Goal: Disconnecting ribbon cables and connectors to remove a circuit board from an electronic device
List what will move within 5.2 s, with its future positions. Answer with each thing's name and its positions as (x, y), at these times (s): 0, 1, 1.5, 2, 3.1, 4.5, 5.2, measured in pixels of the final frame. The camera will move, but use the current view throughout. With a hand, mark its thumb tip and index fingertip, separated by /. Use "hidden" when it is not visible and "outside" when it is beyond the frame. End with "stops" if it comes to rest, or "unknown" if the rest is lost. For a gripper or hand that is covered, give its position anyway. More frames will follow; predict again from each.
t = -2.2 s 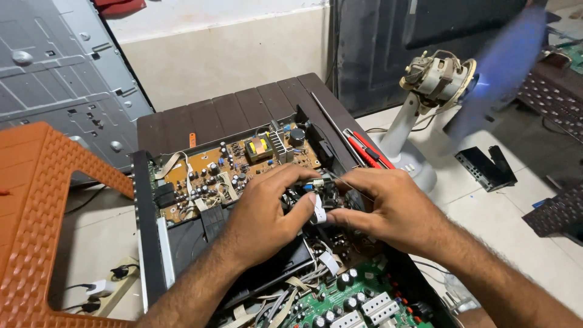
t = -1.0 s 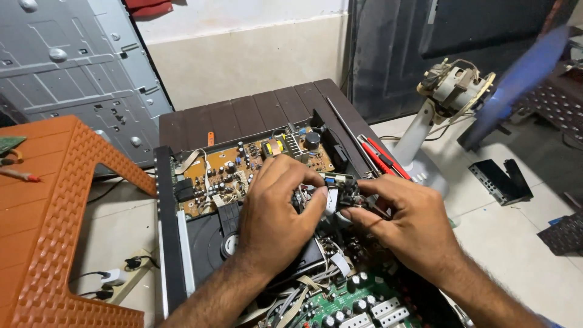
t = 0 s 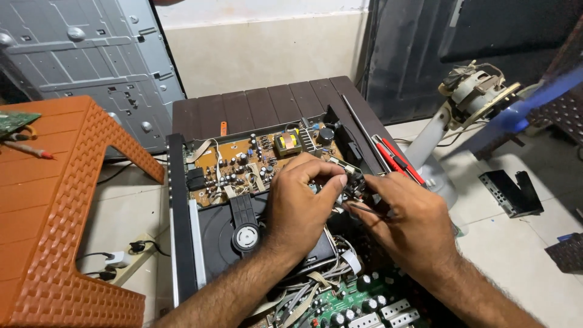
small circuit board with connectors: (351, 178) (355, 180) (361, 184) (367, 184) (369, 184) (364, 187) (362, 186)
red and black screwdriver: (369, 210) (383, 191) (430, 248) (436, 255) (436, 256) (391, 200) (381, 195)
left hand: (338, 181)/(339, 181) (346, 185)/(341, 186) (349, 191)/(347, 193) (363, 192)/(362, 191) (357, 192)/(352, 189) (362, 201)/(355, 206) (361, 198)/(353, 207)
right hand: (355, 209)/(365, 180) (360, 191)/(353, 182) (378, 179)/(380, 223) (384, 184)/(387, 220) (385, 183)/(380, 221) (380, 198)/(369, 221) (372, 199)/(381, 222)

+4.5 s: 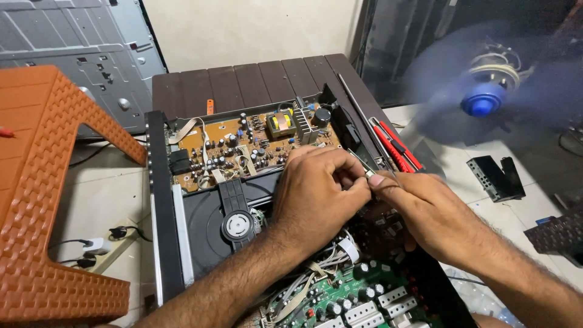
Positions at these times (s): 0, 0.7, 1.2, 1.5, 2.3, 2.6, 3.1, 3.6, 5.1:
small circuit board with connectors: (363, 170) (361, 170) (363, 169) (375, 157) (369, 164) (368, 163) (367, 168) (367, 170) (336, 144)
red and black screwdriver: (390, 185) (380, 179) (381, 178) (388, 179) (402, 180) (398, 180) (391, 189) (391, 192) (416, 196)
left hand: (362, 185)/(354, 191) (359, 183)/(351, 192) (359, 183)/(351, 192) (350, 187)/(350, 195) (366, 178)/(365, 172) (366, 175)/(359, 173) (363, 178)/(354, 184) (364, 177)/(356, 180) (341, 153)/(332, 141)
right hand: (379, 182)/(366, 206) (372, 183)/(379, 208) (373, 181)/(380, 200) (392, 164)/(386, 187) (389, 175)/(373, 194) (384, 176)/(372, 195) (377, 190)/(364, 188) (377, 194)/(361, 184) (406, 136)/(404, 153)

